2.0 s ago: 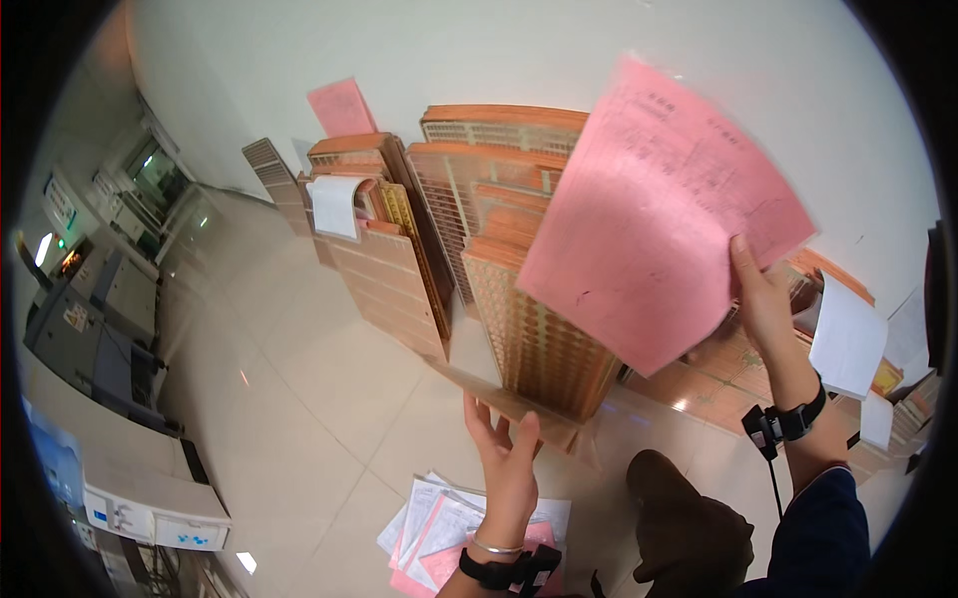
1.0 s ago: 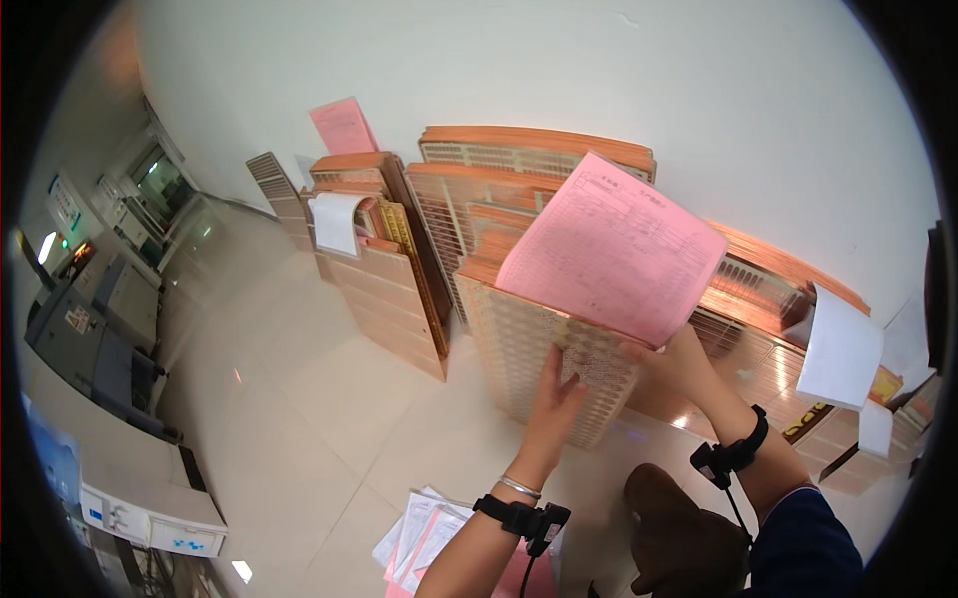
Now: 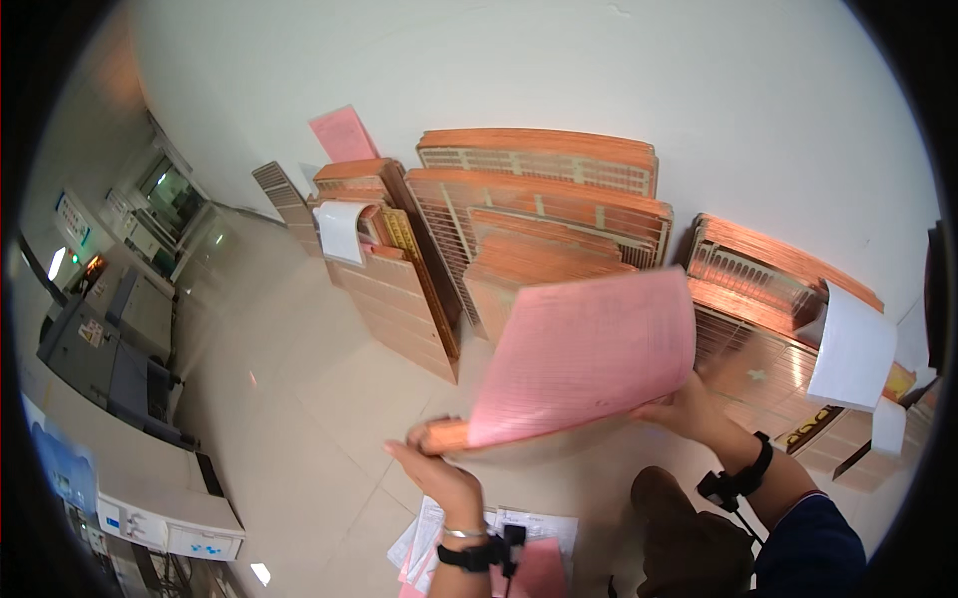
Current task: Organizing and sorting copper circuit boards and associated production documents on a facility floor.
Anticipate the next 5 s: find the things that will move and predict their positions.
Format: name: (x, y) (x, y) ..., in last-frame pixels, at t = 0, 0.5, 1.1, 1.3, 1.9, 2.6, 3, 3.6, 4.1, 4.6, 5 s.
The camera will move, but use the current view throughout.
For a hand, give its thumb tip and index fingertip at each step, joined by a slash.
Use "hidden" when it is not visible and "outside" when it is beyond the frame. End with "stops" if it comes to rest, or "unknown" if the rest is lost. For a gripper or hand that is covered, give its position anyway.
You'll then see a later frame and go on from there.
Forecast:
pink production document in sleeve: (584, 356) (499, 404) (511, 411) (529, 442) outside hidden hidden hidden hidden hidden hidden
stack of grid-patterned copper boards: (524, 437) (496, 491) (529, 496) (538, 512) (611, 528) outside hidden hidden hidden hidden hidden
left hand: (389, 446)/(439, 421) (401, 509)/(419, 466) (410, 525)/(430, 499) (439, 528)/(446, 526) (532, 588)/(550, 581) unknown
right hand: (633, 419)/(632, 386) (606, 445)/(608, 407) (646, 420)/(625, 443) (637, 420)/(618, 443) (677, 503)/(683, 527) outside unknown

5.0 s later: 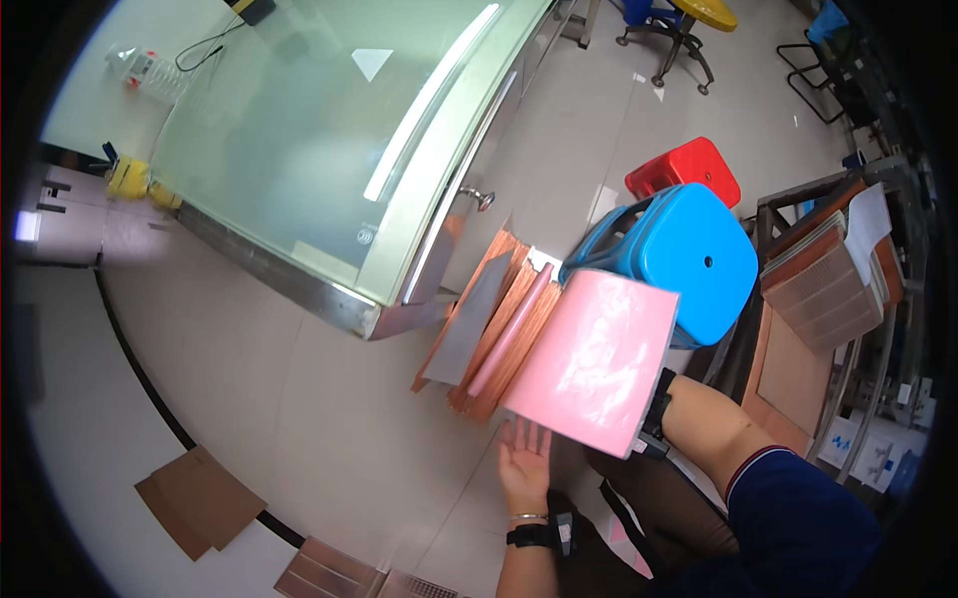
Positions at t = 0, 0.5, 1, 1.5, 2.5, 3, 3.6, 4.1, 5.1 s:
left hand: (496, 441)/(511, 421) (497, 532)/(503, 517) (461, 559)/(463, 542) (590, 581)/(592, 572) outside outside outside outside outside
right hand: (588, 350)/(577, 357) (581, 380)/(570, 378) (593, 547)/(585, 544) outside/(613, 594) outside outside outside outside outside

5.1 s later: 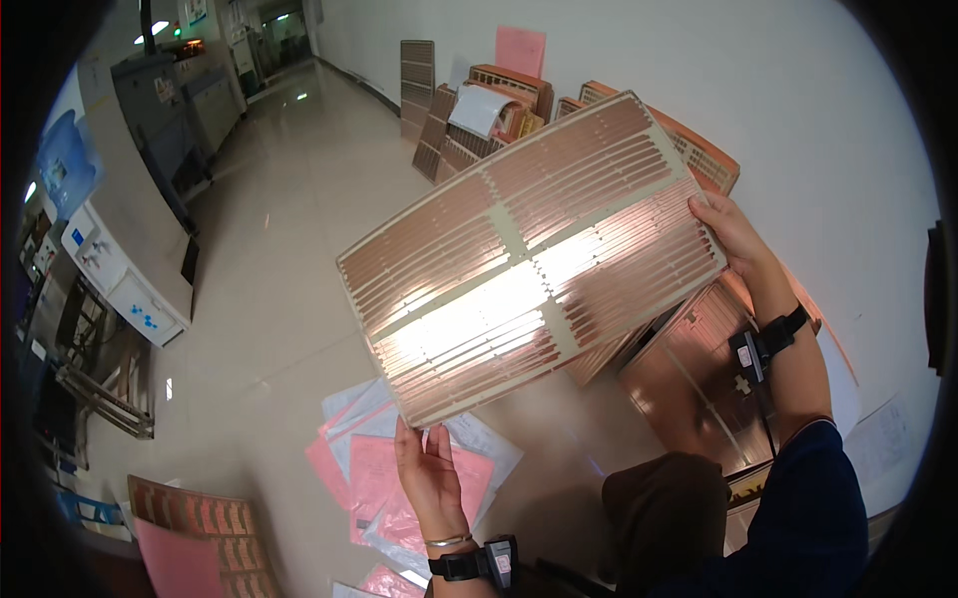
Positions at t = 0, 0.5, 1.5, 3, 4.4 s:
copper board with long stripes: (531, 269) (510, 265) (508, 264) (583, 364) (592, 285)
white production document in sleeve: hidden hidden hidden outside (363, 544)
left hand: (409, 430)/(407, 410) (416, 439)/(406, 426) (417, 437)/(407, 423) outside (332, 595)/(328, 594)
right hand: (692, 196)/(676, 201) (694, 211)/(675, 211) (695, 215)/(675, 212) (495, 398)/(479, 391) (460, 540)/(427, 484)

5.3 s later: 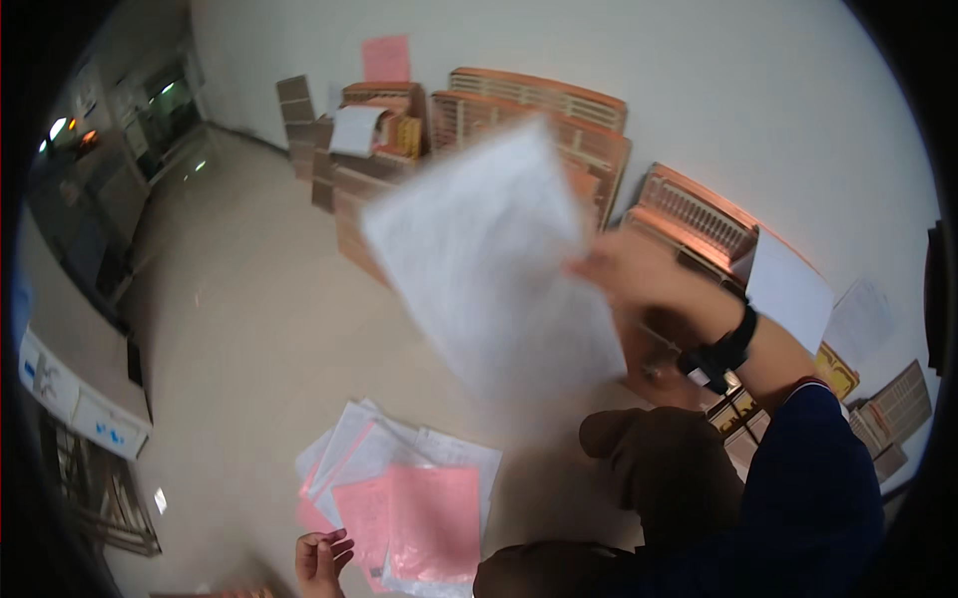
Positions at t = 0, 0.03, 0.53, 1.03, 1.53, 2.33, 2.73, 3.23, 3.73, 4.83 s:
copper board with long stripes: (517, 260) (517, 260) (517, 260) (496, 259) (514, 253) (454, 320) (500, 367) (520, 352) (668, 440) (783, 408)
white production document in sleeve: (494, 269) (523, 211) (725, 120) (649, 121) (584, 171) (538, 261) (606, 304) (597, 284) (765, 411) (845, 361)
left hand: (328, 539)/(333, 530) (323, 533)/(331, 525) (505, 278)/(505, 280) (563, 214)/(506, 216) (561, 222)/(533, 213) (400, 235)/(402, 232) (461, 300)/(461, 304) (464, 297)/(465, 308) (678, 388)/(665, 389) (747, 451)/(743, 448)
right hand: (579, 275)/(587, 274) (605, 221)/(611, 227) (763, 177)/(741, 196) (684, 179)/(671, 187) (606, 246)/(610, 240) (545, 329)/(533, 309) (629, 371)/(619, 362) (628, 357)/(631, 337) (785, 465)/(785, 441) (847, 401)/(850, 394)

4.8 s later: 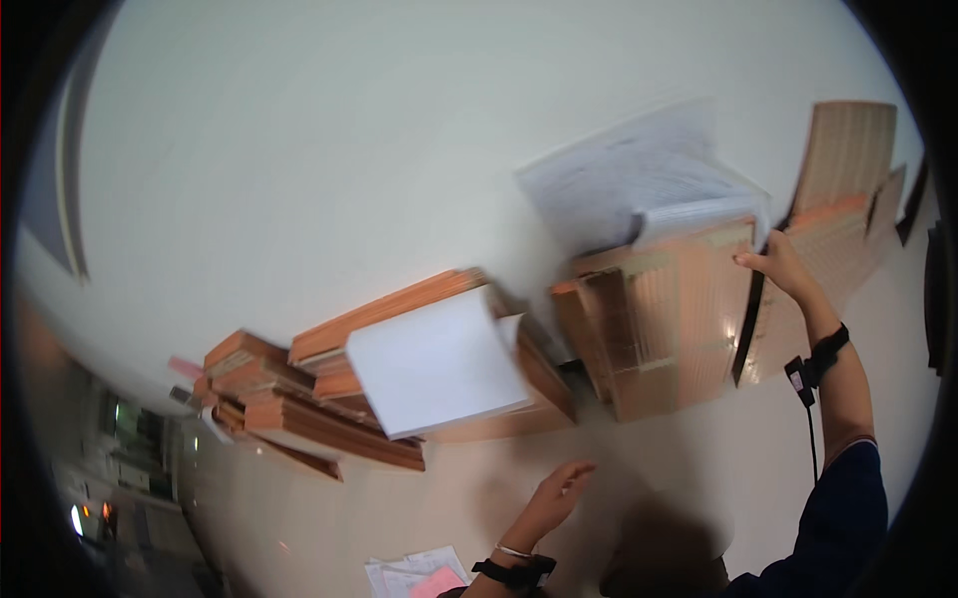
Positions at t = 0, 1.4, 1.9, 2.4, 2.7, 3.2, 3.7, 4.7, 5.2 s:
copper board with rows of small pads: (329, 448) (306, 456) (294, 476) (262, 519) (267, 519) (280, 508) (268, 519) (271, 493) (314, 455)
left hand: (587, 478)/(592, 467) (363, 538)/(367, 531) (346, 544)/(350, 536) (310, 574)/(310, 564) (310, 571)/(310, 562) unknown
right hand: (745, 261)/(748, 238) (307, 430)/(291, 425) (279, 457)/(292, 446) (252, 436)/(260, 432) (260, 434)/(268, 431) (261, 433)/(271, 430) (268, 432)/(281, 434) (248, 435)/(262, 435) (288, 409)/(277, 400)

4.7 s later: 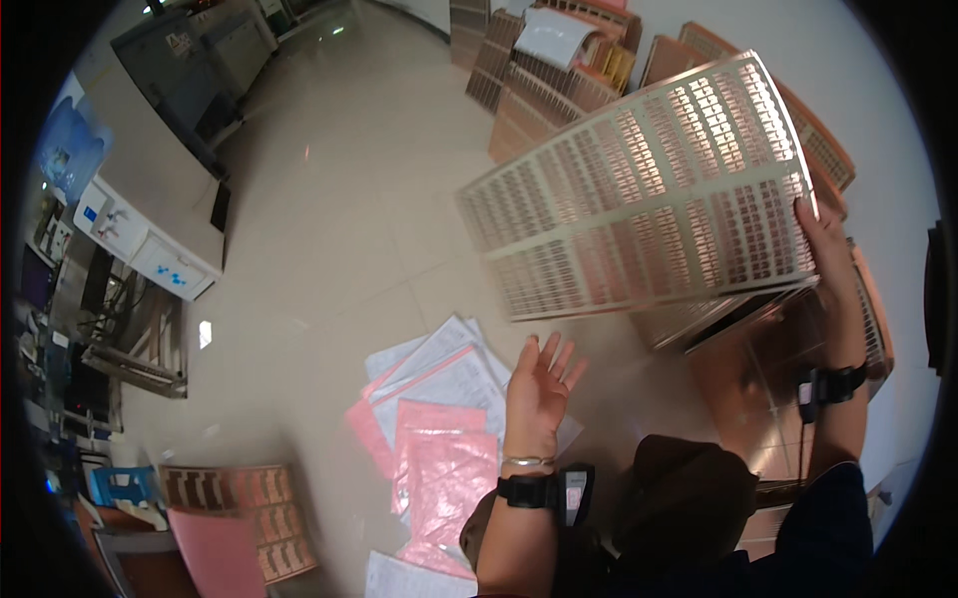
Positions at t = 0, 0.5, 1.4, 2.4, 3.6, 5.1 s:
copper board with rows of small pads: (647, 202) (696, 243) (652, 271) stops
glossy pink document sleeve: (451, 487) (451, 487) (451, 487) (496, 477) (486, 471) (482, 470)
pink document sleeve: (434, 419) (434, 419) (434, 419) (499, 431) hidden hidden
white document with pink edge: (446, 383) (446, 383) (446, 383) (469, 392) (490, 405) (486, 411)
white printed document in sleeve: hidden hidden hidden hidden (461, 389) (476, 424)
left hand: (534, 340)/(542, 333) (381, 493)/(383, 487) (407, 443)/(398, 443) (446, 397)/(433, 373) (458, 413)/(456, 417) (432, 394)/(419, 371)
right hand: (800, 198)/(780, 204) (760, 205)/(762, 184) (547, 452)/(540, 439) (541, 453)/(534, 447) (512, 429)/(511, 424) (507, 429)/(508, 423)

